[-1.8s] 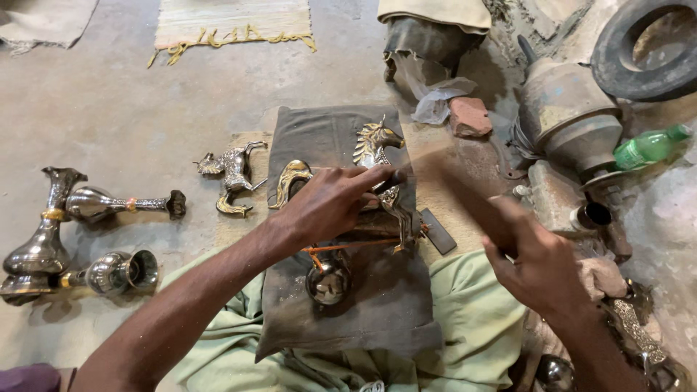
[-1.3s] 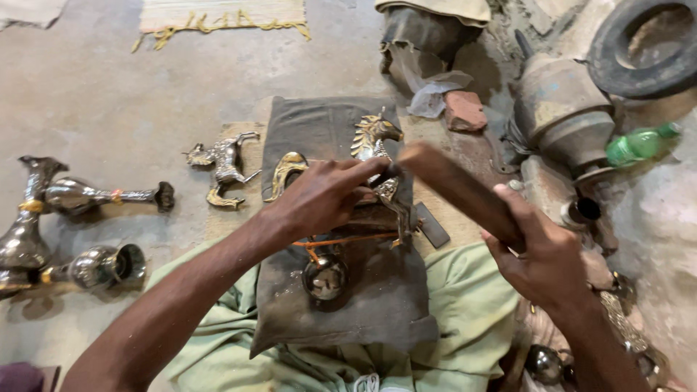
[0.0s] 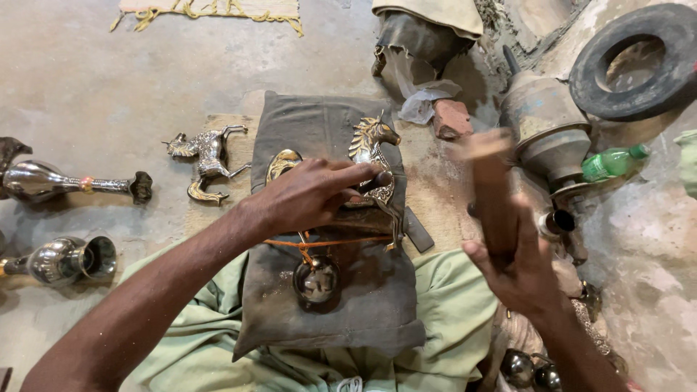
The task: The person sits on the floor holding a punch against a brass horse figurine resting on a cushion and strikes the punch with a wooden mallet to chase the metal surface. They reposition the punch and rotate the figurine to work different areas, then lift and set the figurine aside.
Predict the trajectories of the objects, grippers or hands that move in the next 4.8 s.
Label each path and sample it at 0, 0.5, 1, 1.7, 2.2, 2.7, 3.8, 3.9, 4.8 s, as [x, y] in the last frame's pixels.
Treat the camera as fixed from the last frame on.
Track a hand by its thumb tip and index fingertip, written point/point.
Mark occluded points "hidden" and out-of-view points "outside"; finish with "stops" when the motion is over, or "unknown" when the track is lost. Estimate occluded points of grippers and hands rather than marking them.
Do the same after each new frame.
wooden mallet stick: [493, 198] [435, 210] [468, 205] [494, 200] [432, 205] [463, 189] [466, 144] [431, 168] [429, 148]
dark steel punch: [375, 183] [359, 183] [358, 183] [354, 183] [354, 181] [375, 174] [372, 159] [370, 161] [340, 160]
left hand: [341, 201]/[383, 170] [330, 196]/[375, 167] [333, 198]/[367, 168] [322, 198]/[361, 168] [324, 195]/[362, 167] [348, 191]/[382, 162] [361, 176]/[383, 144] [359, 176]/[381, 144] [335, 177]/[348, 143]
right hand: [464, 245]/[488, 195] [458, 247]/[477, 197] [452, 246]/[477, 199] [460, 238]/[493, 196] [447, 242]/[468, 192] [457, 231]/[479, 184] [465, 191]/[477, 152] [466, 189]/[474, 152] [471, 171]/[467, 128]

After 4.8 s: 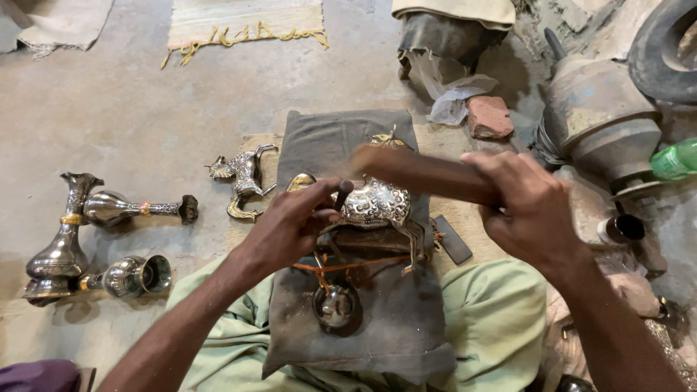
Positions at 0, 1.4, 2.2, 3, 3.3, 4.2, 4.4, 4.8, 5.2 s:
wooden mallet stick: [436, 177] [415, 148] [404, 208] [511, 240] [418, 184] [311, 152] [298, 137] [321, 173] [333, 180]
dark steel punch: [341, 198] [312, 197] [304, 205] [324, 177] [311, 193] [309, 198] [307, 198] [310, 202] [312, 205]
left hand: [337, 214]/[347, 181] [307, 215]/[315, 185] [294, 218]/[306, 188] [337, 206]/[328, 165] [334, 211]/[309, 179] [325, 211]/[298, 183] [324, 208]/[298, 182] [321, 210]/[298, 184] [316, 216]/[303, 188]
right hand: [486, 199]/[475, 156] [454, 187]/[440, 150] [472, 227]/[460, 201] [469, 290]/[487, 292] [465, 230]/[470, 205] [424, 174]/[406, 144] [421, 169]/[404, 131] [424, 182]/[401, 142] [433, 198]/[410, 152]

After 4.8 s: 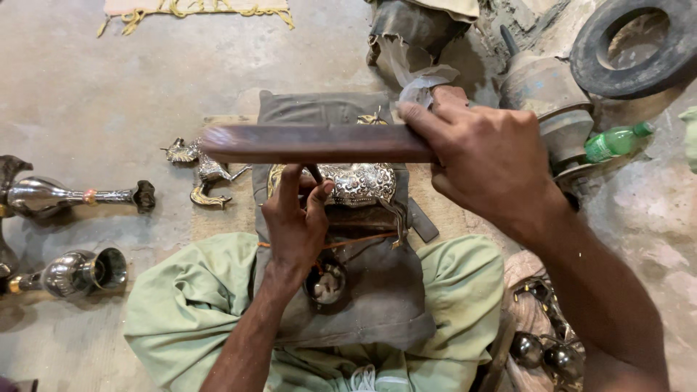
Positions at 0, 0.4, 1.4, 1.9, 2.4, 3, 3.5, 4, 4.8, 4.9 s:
wooden mallet stick: [332, 144] [341, 152] [349, 113] [502, 171] [462, 184] [446, 194] [444, 194] [429, 185] [487, 183] [465, 177]
dark steel punch: [316, 174] [319, 177] [326, 161] [347, 161] [365, 189] hidden hidden hidden [373, 199] [372, 198]
left hand: [326, 183]/[306, 156] [321, 188]/[312, 159] [328, 181]/[320, 148] [362, 186]/[350, 149] [374, 200]/[366, 180] [377, 205]/[365, 186] [380, 203]/[363, 183] [387, 201]/[364, 180] stops
right hand: [431, 152]/[412, 115] [436, 168]/[417, 125] [452, 152]/[437, 104] [455, 232]/[472, 237] [502, 232]/[516, 184] [526, 188]/[511, 164] [528, 198]/[516, 153] [537, 180]/[500, 149] [537, 173]/[495, 144] [525, 175]/[488, 135]

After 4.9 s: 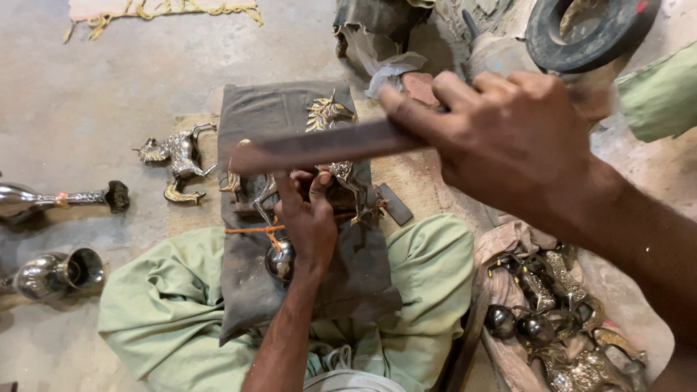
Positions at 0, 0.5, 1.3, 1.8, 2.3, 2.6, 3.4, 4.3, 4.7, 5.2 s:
wooden mallet stick: [381, 138] [361, 122] [335, 103] [343, 110] [377, 94] [381, 92] [436, 119] [416, 109] [402, 64] [410, 74]
dark steel punch: [309, 170] [306, 166] [306, 163] [311, 165] [325, 164] [325, 163] [331, 159] [328, 150] [331, 146] [334, 146]
left hand: [322, 169]/[300, 159] [322, 170]/[305, 162] [324, 172]/[302, 157] [327, 174]/[306, 157] [330, 179]/[317, 150] [330, 176]/[320, 150] [338, 171]/[327, 147] [340, 169]/[326, 144] [341, 164]/[328, 138] [342, 165]/[334, 136]
right hand: [432, 131]/[399, 97] [419, 118]/[395, 82] [431, 114]/[417, 70] [439, 122]/[420, 83] [467, 135]/[459, 77] [470, 135]/[466, 99] [487, 118]/[476, 100] [477, 119]/[472, 105] [467, 110]/[461, 89] [474, 118]/[475, 96]

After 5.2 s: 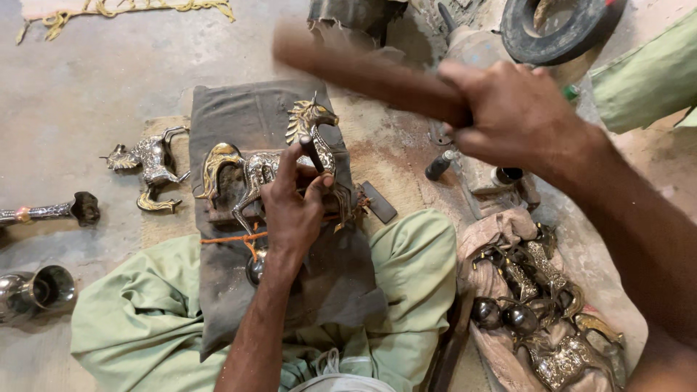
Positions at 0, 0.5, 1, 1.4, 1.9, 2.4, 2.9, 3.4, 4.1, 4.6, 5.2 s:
wooden mallet stick: [387, 81] [416, 115] [418, 119] [409, 92] [421, 126] [429, 137] [426, 147] [446, 188] [447, 166] [439, 176] [447, 174]
dark steel punch: [313, 156] [319, 155] [328, 156] [332, 156] [336, 159] [339, 164] [343, 169] [372, 171] [381, 176] stops
left hand: [321, 175]/[311, 146] [322, 174]/[318, 146] [324, 178]/[325, 138] [326, 176]/[329, 140] [329, 182]/[333, 142] [333, 184]/[338, 147] [333, 190]/[335, 153] [367, 197]/[378, 155] [367, 198]/[384, 165] stops
right hand: [453, 123]/[453, 101] [474, 116]/[468, 111] [475, 122]/[466, 111] [467, 135]/[459, 118] [485, 136]/[478, 128] [492, 149]/[480, 136] [491, 162]/[475, 145] [442, 233]/[455, 205] [473, 198]/[476, 168] [476, 194]/[476, 172] [462, 208]/[465, 177]

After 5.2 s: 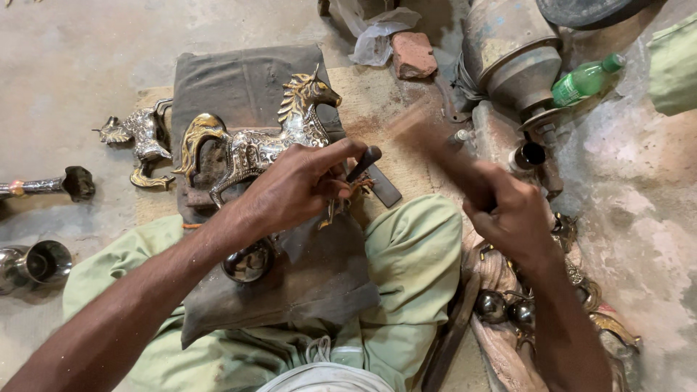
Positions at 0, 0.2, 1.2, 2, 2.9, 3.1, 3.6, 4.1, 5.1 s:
wooden mallet stick: [449, 161] [437, 168] [444, 177] [490, 153] [457, 171] [444, 182] [457, 183] [470, 181] [346, 363]
dark steel punch: [363, 164] [365, 167] [363, 175] [361, 179] [360, 182] [361, 185] [361, 190] [361, 193] hidden
large engraved brass horse figurine with ball base: [276, 146] [276, 146] [276, 146] [276, 146] [276, 146] [276, 146] [276, 146] [276, 146] [265, 159]
left hand: [348, 192]/[364, 153] [343, 189]/[369, 154] [340, 197]/[365, 164] [329, 202]/[363, 166] [329, 206]/[361, 172] [335, 210]/[360, 177] [339, 214]/[363, 178] [334, 218]/[363, 183] [176, 189]/[185, 187]
right hand: [465, 200]/[470, 165] [465, 200]/[467, 164] [465, 210]/[470, 180] [464, 202]/[486, 173] [456, 209]/[473, 188] [451, 216]/[463, 191] [451, 221]/[470, 201] [453, 224]/[476, 204] [280, 236]/[289, 223]

